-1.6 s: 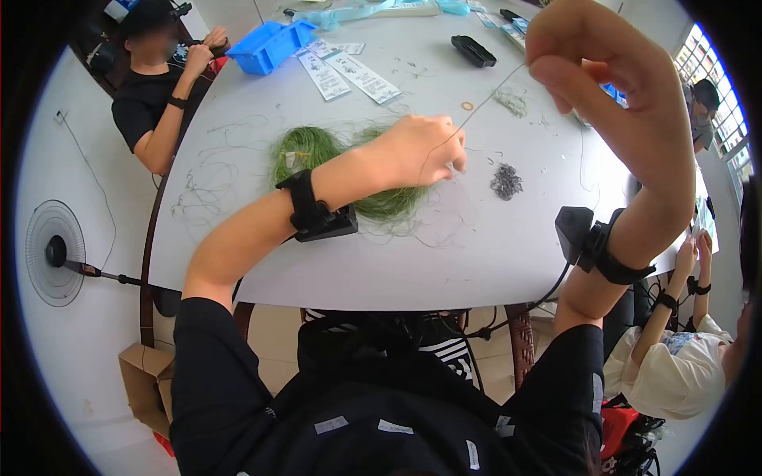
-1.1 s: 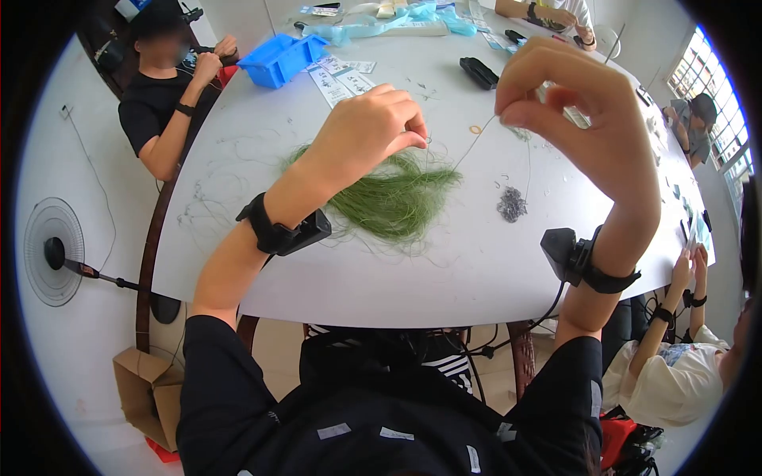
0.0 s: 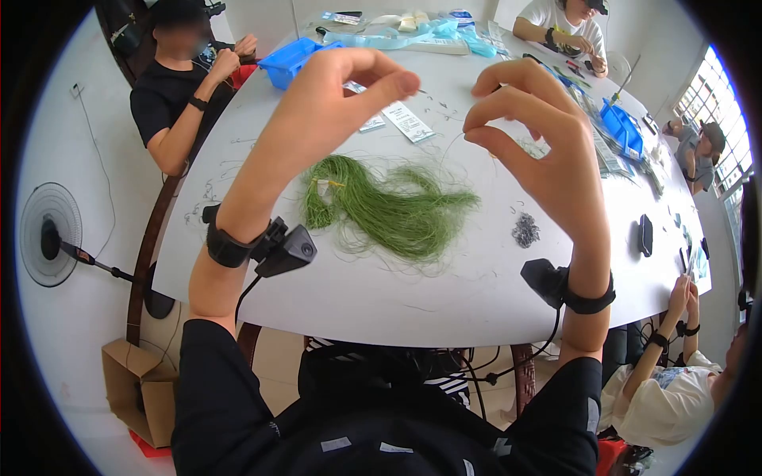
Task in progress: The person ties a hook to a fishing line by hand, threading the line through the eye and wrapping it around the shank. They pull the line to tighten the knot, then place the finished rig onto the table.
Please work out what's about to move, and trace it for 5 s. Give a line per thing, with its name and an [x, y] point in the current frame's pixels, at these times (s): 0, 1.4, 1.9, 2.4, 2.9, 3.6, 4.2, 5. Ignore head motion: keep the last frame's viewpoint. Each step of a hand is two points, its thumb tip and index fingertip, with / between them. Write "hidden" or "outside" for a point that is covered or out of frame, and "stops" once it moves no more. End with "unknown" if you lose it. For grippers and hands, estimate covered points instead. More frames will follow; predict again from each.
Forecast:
green fishing line strand: [452, 140] [499, 208] [435, 146] [436, 134] [433, 138] [432, 136] [436, 139] [429, 131]
left hand: [416, 81]/[399, 96] [452, 107]/[445, 99] [434, 114]/[440, 130] [433, 141]/[423, 128] [430, 140]/[425, 127] [421, 138]/[416, 127] [429, 148]/[421, 143] [420, 129]/[414, 125]
right hand: [483, 134]/[490, 123] [464, 104]/[443, 110] [454, 150]/[454, 141] [448, 127]/[446, 117] [447, 134]/[449, 132] [441, 140]/[442, 133] [443, 139]/[444, 135] [437, 139]/[440, 135]

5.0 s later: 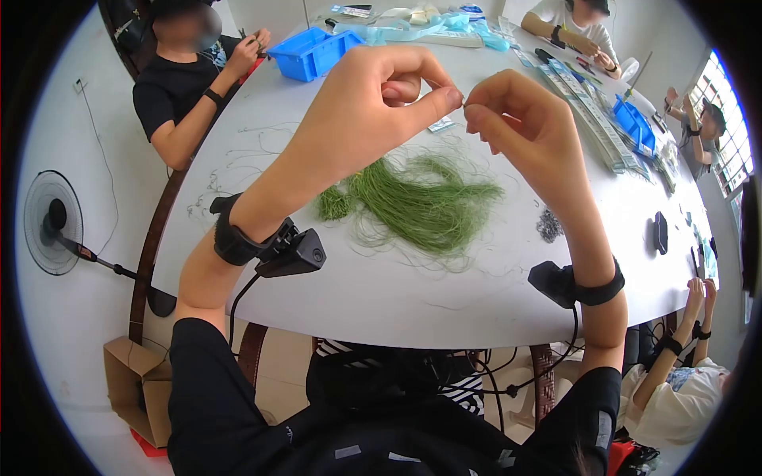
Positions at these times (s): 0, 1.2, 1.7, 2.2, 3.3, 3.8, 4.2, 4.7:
left hand: [454, 100]/[446, 99] [454, 108]/[445, 100] [447, 100]/[438, 96] [442, 94]/[423, 99] [442, 83]/[449, 89] [459, 104]/[448, 98] [457, 97]/[442, 92] [456, 98]/[440, 95]
right hand: [472, 113]/[474, 110] [470, 111]/[473, 108] [464, 115]/[464, 92] [485, 103]/[487, 100] [472, 113]/[473, 110] [475, 106]/[479, 104] stops

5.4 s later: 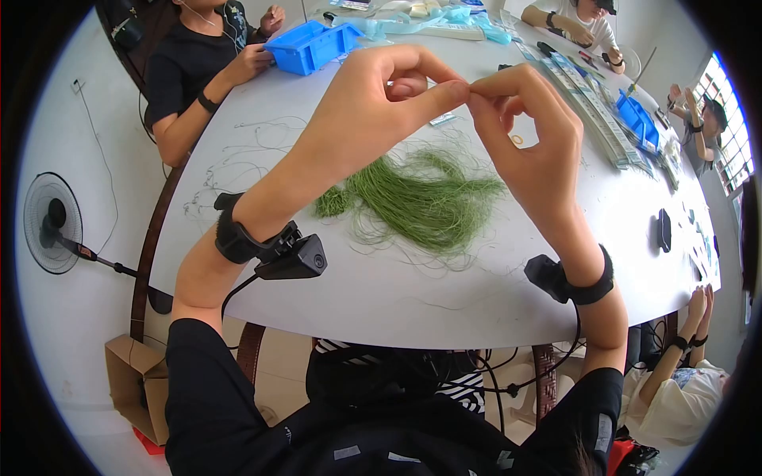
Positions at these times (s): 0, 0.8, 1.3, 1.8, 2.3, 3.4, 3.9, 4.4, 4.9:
green fishing line strand: [469, 87] [467, 87] [465, 86] [465, 88] [464, 87] [471, 86] [442, 104] [469, 21] [464, 8]
left hand: [461, 95]/[450, 90] [460, 96]/[446, 89] [460, 87]/[441, 83] [456, 87]/[441, 84] [457, 83]/[442, 86] [461, 92]/[451, 83] [448, 54]/[451, 65] outside outside/[321, 0]
right hand: [479, 100]/[482, 96] [479, 97]/[484, 96] [481, 100]/[488, 78] [474, 97]/[485, 93] [478, 96]/[492, 97] [483, 95]/[491, 96] [431, 128]/[398, 159] [648, 68]/[658, 84] [622, 48]/[601, 9]

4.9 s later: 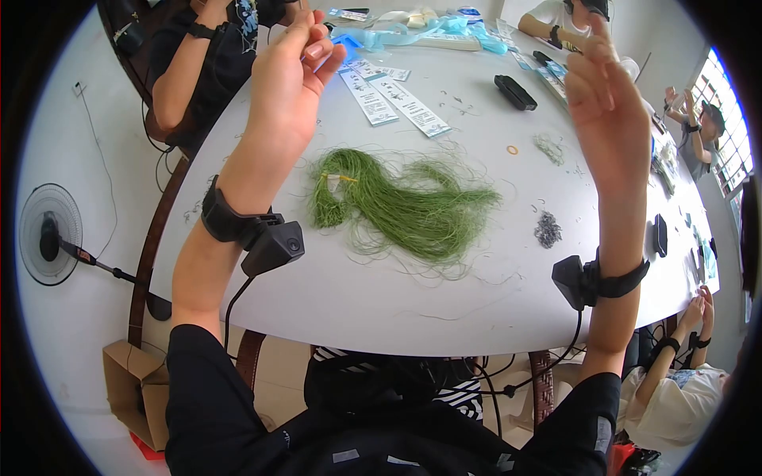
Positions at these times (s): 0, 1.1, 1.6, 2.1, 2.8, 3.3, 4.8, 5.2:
green fishing line strand: [458, 26] [538, 66] [488, 104] [499, 123] [509, 195] [507, 199] [463, 153] [485, 145]
left hand: [308, 13]/[320, 17] [448, 88]/[435, 94] [449, 102]/[443, 92] [469, 148]/[470, 135] [472, 206]/[482, 185] [468, 210]/[479, 187] [457, 121]/[436, 106] [465, 126]/[436, 107]
right hand: [614, 61]/[593, 23] [631, 86]/[613, 39] [515, 93]/[508, 100] [519, 133]/[523, 131] [541, 210]/[537, 195] [540, 214]/[536, 199] [461, 190]/[472, 181] [510, 161]/[515, 152]

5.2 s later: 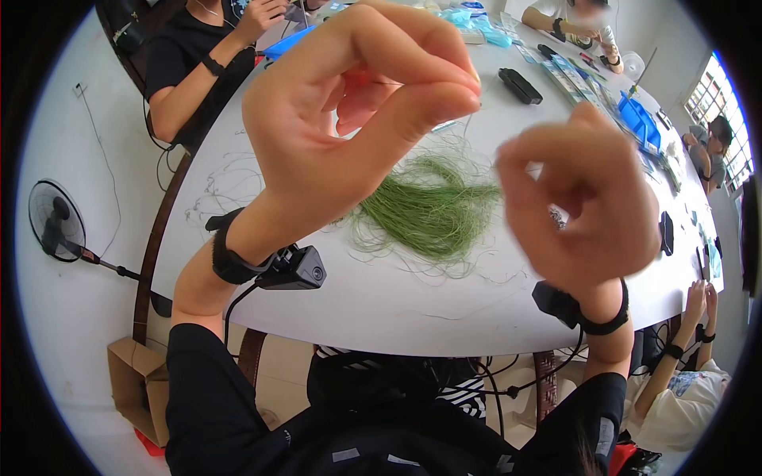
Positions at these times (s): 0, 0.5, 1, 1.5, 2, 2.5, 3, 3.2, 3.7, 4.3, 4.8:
green fishing line strand: [488, 133] [467, 132] [506, 112] [509, 116] [492, 104] [488, 99] [486, 100] [491, 104] [468, 119] [505, 125] [478, 131]
left hand: [464, 110]/[431, 91] [468, 115]/[436, 98] [471, 131]/[452, 111] [478, 133]/[456, 113] [463, 108]/[445, 96] [458, 105]/[446, 95] [457, 104]/[445, 96] [467, 112]/[452, 101] [459, 98]/[444, 87] [468, 134]/[462, 122] [453, 112]/[441, 99]
right hand: [517, 152]/[523, 141] [463, 169]/[469, 154] [531, 97]/[530, 84] [531, 102]/[529, 91] [511, 95]/[508, 90] [503, 90]/[505, 93] [499, 98]/[498, 91] [502, 97]/[501, 94] [476, 147]/[479, 135] [514, 110]/[514, 95] [465, 187]/[470, 180]

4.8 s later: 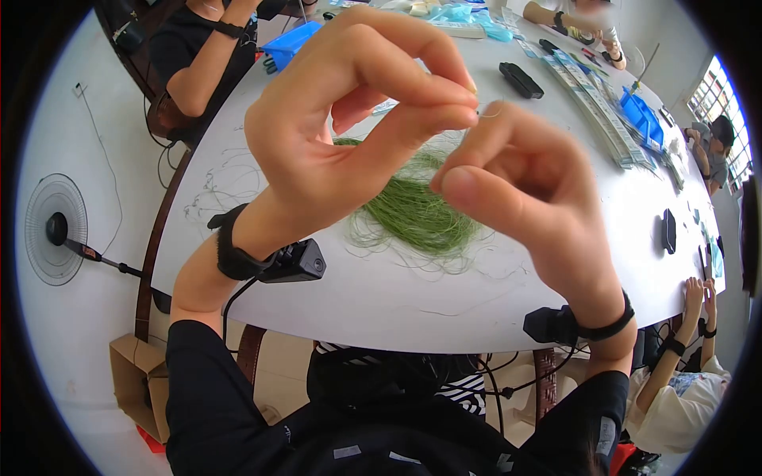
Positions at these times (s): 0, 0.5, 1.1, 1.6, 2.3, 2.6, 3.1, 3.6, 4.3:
green fishing line strand: [467, 133] [508, 133] [495, 127] [503, 125] [521, 111] [536, 111] [508, 99] [529, 153] [537, 162]
small metal fishing hook: hidden hidden [491, 121] [493, 117] [495, 111] [496, 110] [499, 131] [494, 148] [520, 182]
left hand: [439, 112]/[425, 98] [464, 162]/[464, 148] [452, 141]/[440, 123] [456, 143]/[448, 119] [434, 116]/[440, 90] [427, 116]/[433, 93] [422, 127]/[404, 103] [435, 152]/[432, 114] [463, 179]/[443, 124]
right hand: [452, 195]/[459, 185] [531, 122]/[536, 107] [511, 118]/[493, 122] [511, 143]/[509, 125] [569, 133]/[572, 113] [588, 139]/[579, 112] [544, 76]/[533, 68] [593, 59]/[570, 49] [611, 181]/[591, 143]

